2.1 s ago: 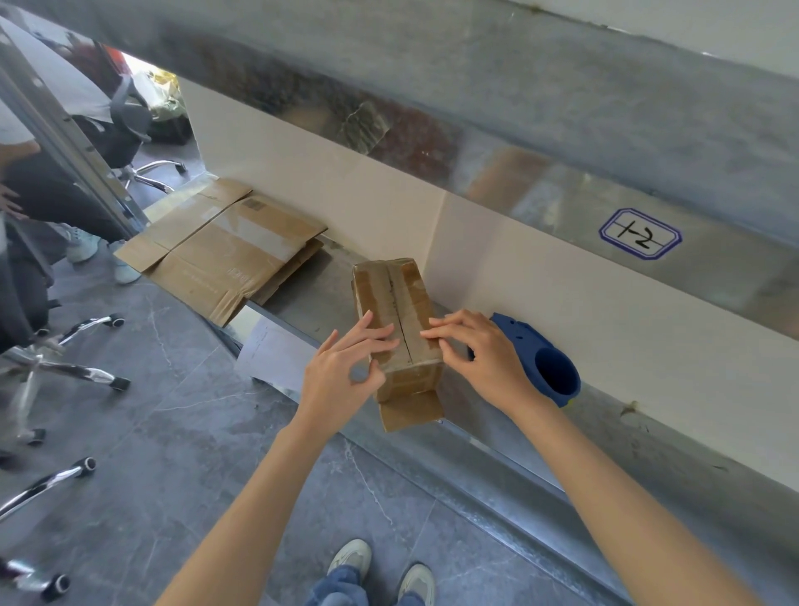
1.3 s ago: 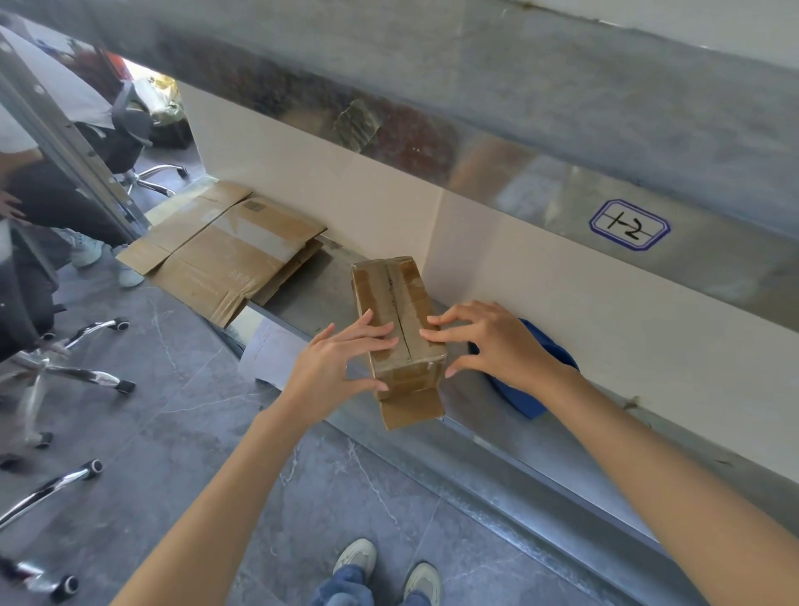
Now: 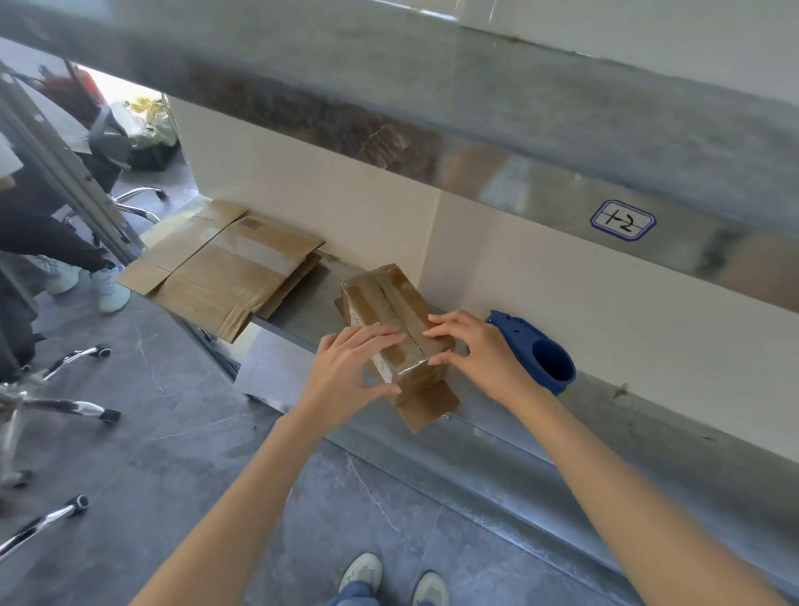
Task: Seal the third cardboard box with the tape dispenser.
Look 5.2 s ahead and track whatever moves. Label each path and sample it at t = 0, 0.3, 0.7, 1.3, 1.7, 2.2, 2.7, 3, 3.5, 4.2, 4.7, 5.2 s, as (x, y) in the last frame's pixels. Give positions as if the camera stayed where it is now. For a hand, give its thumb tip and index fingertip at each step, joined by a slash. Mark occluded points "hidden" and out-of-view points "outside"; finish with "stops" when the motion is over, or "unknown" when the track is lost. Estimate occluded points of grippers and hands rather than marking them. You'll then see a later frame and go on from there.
small cardboard box with white label: (396, 337) (392, 335) (399, 325) (398, 321) (401, 322) (401, 321) (401, 320) (400, 319) (400, 320) (402, 320) (398, 314) (376, 323)
left hand: (406, 385)/(403, 332) (381, 342)/(380, 296) (394, 337)/(375, 305) (382, 331)/(371, 269) (389, 332)/(370, 267) (389, 332)/(368, 267) (387, 333)/(374, 267) (389, 331)/(368, 266) (387, 333)/(370, 271) (362, 350)/(347, 300) (351, 342)/(338, 306) (338, 337)/(318, 295)
right hand: (430, 360)/(424, 335) (434, 353)/(426, 330) (454, 331)/(447, 310) (407, 342)/(457, 292) (410, 345)/(461, 297) (411, 345)/(470, 298) (412, 343)/(460, 296) (412, 343)/(462, 295) (409, 345)/(457, 296) (424, 370)/(478, 324) (436, 349)/(453, 344) (410, 363)/(443, 328)

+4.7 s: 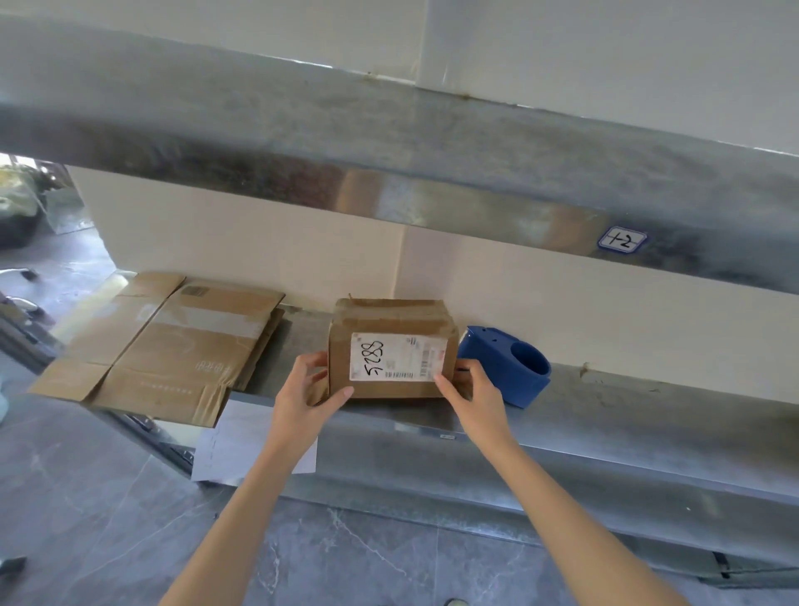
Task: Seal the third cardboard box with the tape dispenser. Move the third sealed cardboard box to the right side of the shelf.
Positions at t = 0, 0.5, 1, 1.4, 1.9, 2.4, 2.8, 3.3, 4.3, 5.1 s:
small cardboard box with white label: (391, 351) (375, 366) (368, 373) (372, 381) (369, 364) (431, 300) (606, 321) outside outside outside
left hand: (351, 391)/(331, 358) (340, 389)/(309, 352) (329, 376)/(305, 360) (334, 427)/(312, 364) (340, 383)/(303, 339) (412, 337)/(359, 275) (566, 344)/(540, 279) outside/(786, 359) outside/(783, 369) outside
right hand: (434, 375)/(446, 366) (416, 396)/(439, 354) (429, 354)/(437, 353) (432, 338)/(441, 350) (429, 329)/(430, 331) (457, 346)/(496, 277) (634, 365)/(681, 309) outside outside outside

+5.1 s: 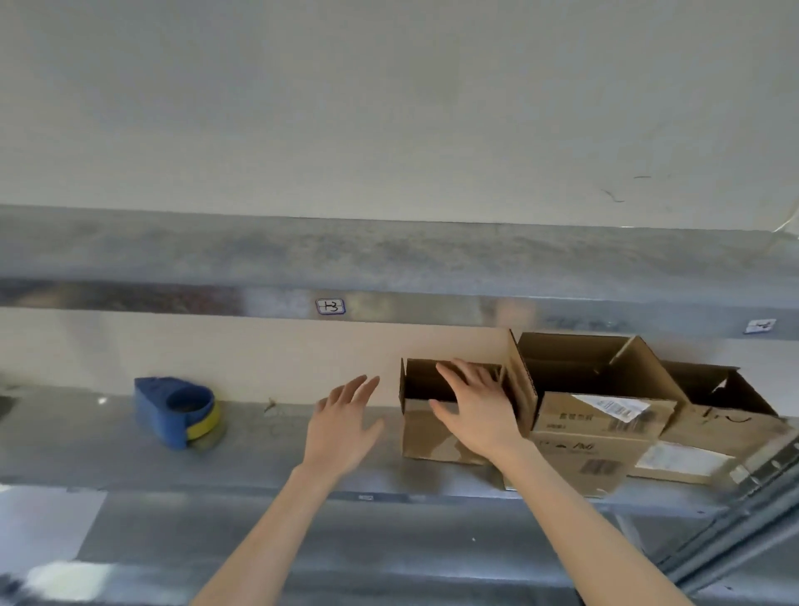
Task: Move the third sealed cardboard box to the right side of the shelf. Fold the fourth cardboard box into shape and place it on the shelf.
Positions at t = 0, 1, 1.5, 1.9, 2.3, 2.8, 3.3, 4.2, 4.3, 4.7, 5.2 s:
left hand: (382, 413)/(375, 373) outside outside outside outside outside outside outside outside outside outside
right hand: (431, 395)/(440, 360) (68, 417)/(94, 377) outside/(25, 380) outside outside outside outside (26, 394)/(69, 353) (32, 393)/(74, 356) (31, 400)/(77, 372) outside/(26, 325)

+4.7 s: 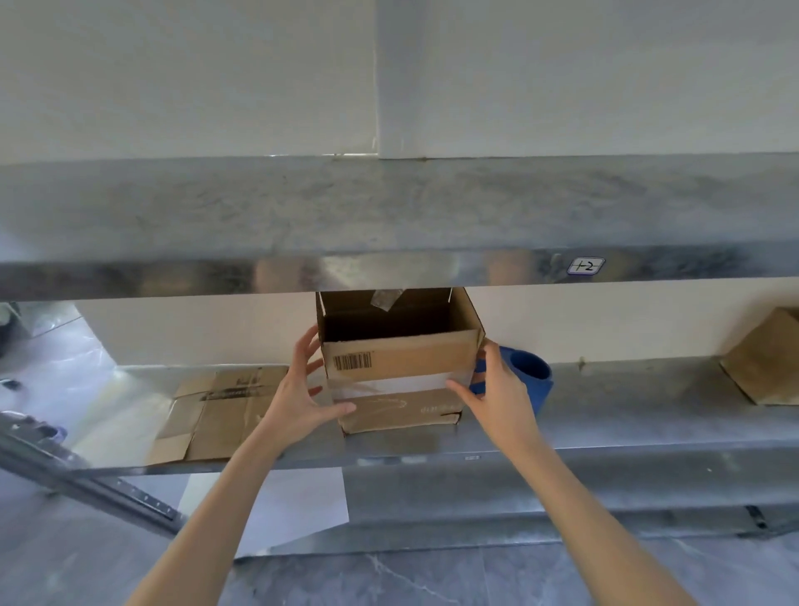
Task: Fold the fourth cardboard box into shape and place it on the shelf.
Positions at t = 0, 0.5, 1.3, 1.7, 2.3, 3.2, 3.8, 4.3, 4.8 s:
larger cardboard box with barcode and white stripe: (399, 360) (390, 355) (367, 362) (368, 363) (361, 367) (348, 372) (349, 370) (344, 366) (348, 362)
left hand: (358, 404)/(322, 326) (356, 385)/(314, 322) (334, 381)/(309, 343) (331, 386)/(312, 353) (322, 394)/(306, 355) (306, 379)/(297, 364) (296, 388)/(284, 391) (314, 389)/(314, 353) (297, 349)/(278, 302)
right hand: (447, 378)/(474, 345) (430, 365)/(475, 299) (437, 338)/(453, 313) (442, 339)/(453, 321) (432, 353)/(436, 329) (397, 375)/(408, 349) (385, 386)/(405, 317) (375, 381)/(389, 306) (400, 345)/(423, 283)

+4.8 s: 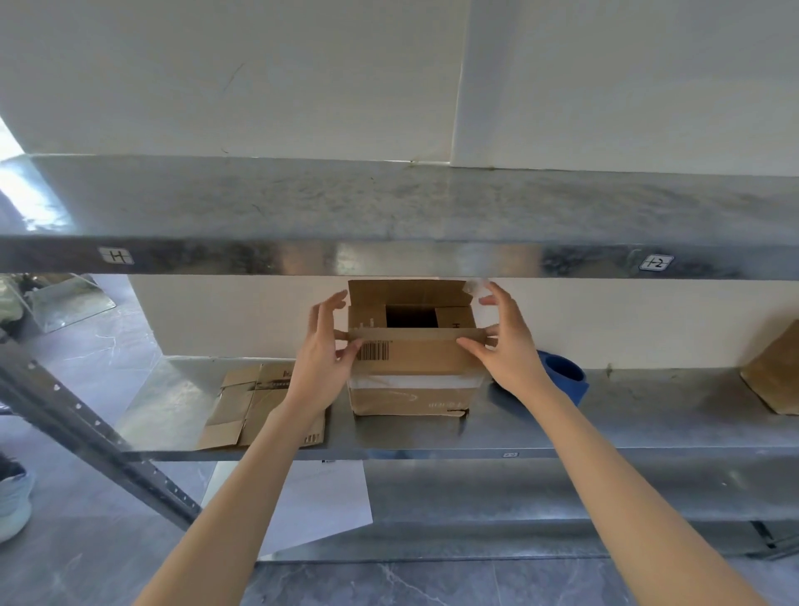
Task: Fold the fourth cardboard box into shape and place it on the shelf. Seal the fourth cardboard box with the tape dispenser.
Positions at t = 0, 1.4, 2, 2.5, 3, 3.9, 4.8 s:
larger cardboard box with barcode and white stripe: (413, 351) (401, 356) (404, 362) (418, 378) (419, 383) (437, 379) (437, 376)
blue tape dispenser: (554, 380) (554, 380) (554, 380) (554, 380) (554, 380) (532, 381) (533, 382)
left hand: (360, 339)/(349, 293) (355, 347)/(357, 322) (358, 362)/(359, 335) (382, 378)/(378, 349) (404, 379)/(407, 359) (413, 375)/(414, 359) (383, 381)/(395, 359)
right hand: (457, 339)/(481, 281) (437, 352)/(438, 323) (438, 361)/(438, 331) (455, 378)/(454, 349) (450, 374)/(439, 354) (533, 386)/(529, 354) (528, 395)/(527, 348)

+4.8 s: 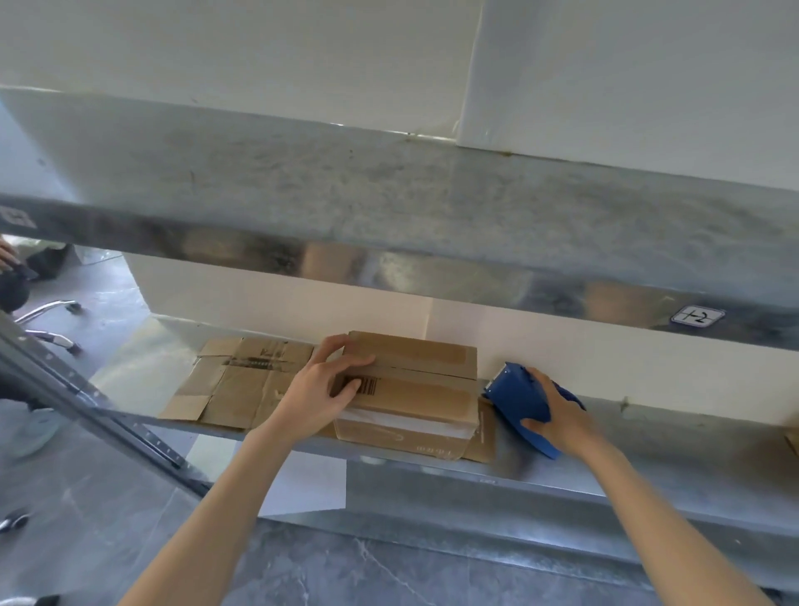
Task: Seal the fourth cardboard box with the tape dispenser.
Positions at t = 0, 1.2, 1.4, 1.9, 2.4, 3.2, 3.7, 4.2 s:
larger cardboard box with barcode and white stripe: (408, 392) (394, 407) (392, 407) (389, 409) (390, 412) (385, 412) (388, 402) (388, 402)
blue tape dispenser: (531, 406) (392, 360) (394, 359) (389, 361) (388, 365) (386, 368) (426, 372) (462, 383)
left hand: (354, 382)/(371, 361) (352, 384)/(359, 355) (354, 378)/(359, 346) (352, 339)/(373, 314) (351, 347)/(370, 334) (346, 348)/(361, 338) (329, 331)/(333, 312) (331, 346)/(340, 311)
right hand: (522, 418)/(531, 366) (400, 374)/(375, 328) (394, 383)/(376, 326) (392, 390)/(375, 338) (393, 396)/(370, 345) (394, 401)/(363, 346) (439, 395)/(409, 339) (467, 400)/(440, 342)

